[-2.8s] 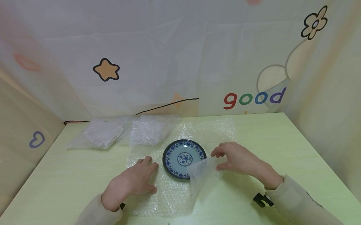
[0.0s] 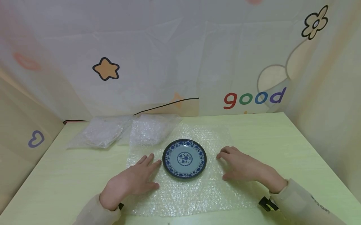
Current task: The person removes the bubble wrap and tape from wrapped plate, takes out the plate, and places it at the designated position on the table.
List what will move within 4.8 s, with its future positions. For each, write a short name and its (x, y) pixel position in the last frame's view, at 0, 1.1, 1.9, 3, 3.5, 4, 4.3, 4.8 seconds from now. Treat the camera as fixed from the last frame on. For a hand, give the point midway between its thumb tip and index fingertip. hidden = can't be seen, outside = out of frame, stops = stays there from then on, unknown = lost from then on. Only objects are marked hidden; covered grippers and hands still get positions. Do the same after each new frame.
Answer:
blue and white patterned plate: (184, 158) (184, 158) (184, 158) (189, 158) (198, 152) (207, 146) (214, 140) (226, 131)
clear bubble wrap sheet: (185, 182) (185, 168) stops
right hand: (218, 165) (218, 164) (201, 146) (205, 146) (214, 143) (223, 139) (230, 136) (241, 132)

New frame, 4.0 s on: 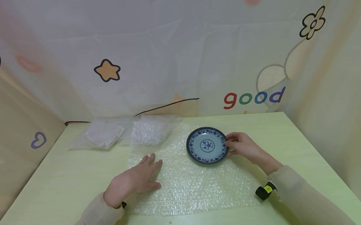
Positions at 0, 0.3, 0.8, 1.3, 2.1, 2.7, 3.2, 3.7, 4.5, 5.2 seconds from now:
blue and white patterned plate: (207, 146) (214, 140) (226, 131) (237, 127) (254, 125) (263, 125) (266, 127) (267, 127) (265, 127) (264, 127)
right hand: (223, 139) (230, 136) (242, 131) (251, 129) (267, 129) (275, 130) (279, 131) (279, 132) (278, 134) (265, 131)

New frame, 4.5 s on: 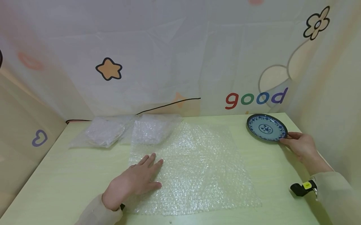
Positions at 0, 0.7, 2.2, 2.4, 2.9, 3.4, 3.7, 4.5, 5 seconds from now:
right hand: (280, 135) (266, 132) (218, 160) unknown

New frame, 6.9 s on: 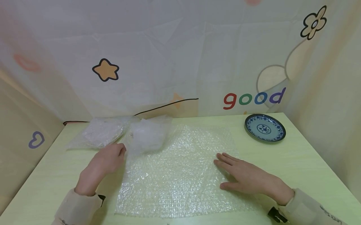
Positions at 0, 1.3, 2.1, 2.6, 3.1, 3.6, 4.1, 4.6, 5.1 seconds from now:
bubble-wrapped plate: (147, 135) (146, 136) (139, 139) (139, 140) (139, 141) (139, 142) (138, 143) stops
left hand: (128, 151) (133, 147) (131, 155) (128, 144) (127, 135) (127, 134) (126, 132) (126, 134) (125, 135)

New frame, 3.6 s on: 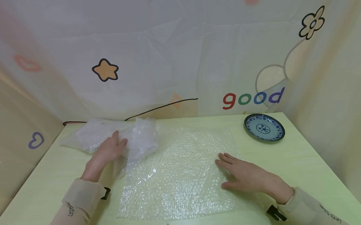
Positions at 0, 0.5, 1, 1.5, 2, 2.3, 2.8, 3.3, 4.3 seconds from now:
bubble-wrapped plate: (139, 142) (138, 143) (137, 144) (136, 145) (131, 145) (127, 146) (118, 145) (110, 142) (107, 136)
left hand: (127, 134) (125, 132) (126, 135) (124, 135) (122, 133) (117, 133) (106, 134) (97, 134) (93, 130)

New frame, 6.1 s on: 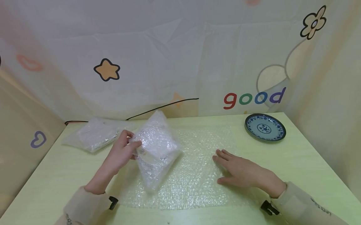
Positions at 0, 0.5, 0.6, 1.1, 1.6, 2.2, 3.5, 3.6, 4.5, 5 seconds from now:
bubble-wrapped plate: (155, 148) (167, 153) (169, 154) (176, 156) (182, 157) (186, 159) stops
left hand: (144, 137) (154, 141) (156, 142) (162, 145) (167, 146) (170, 151) (176, 151) (177, 152) (183, 156) (183, 157)

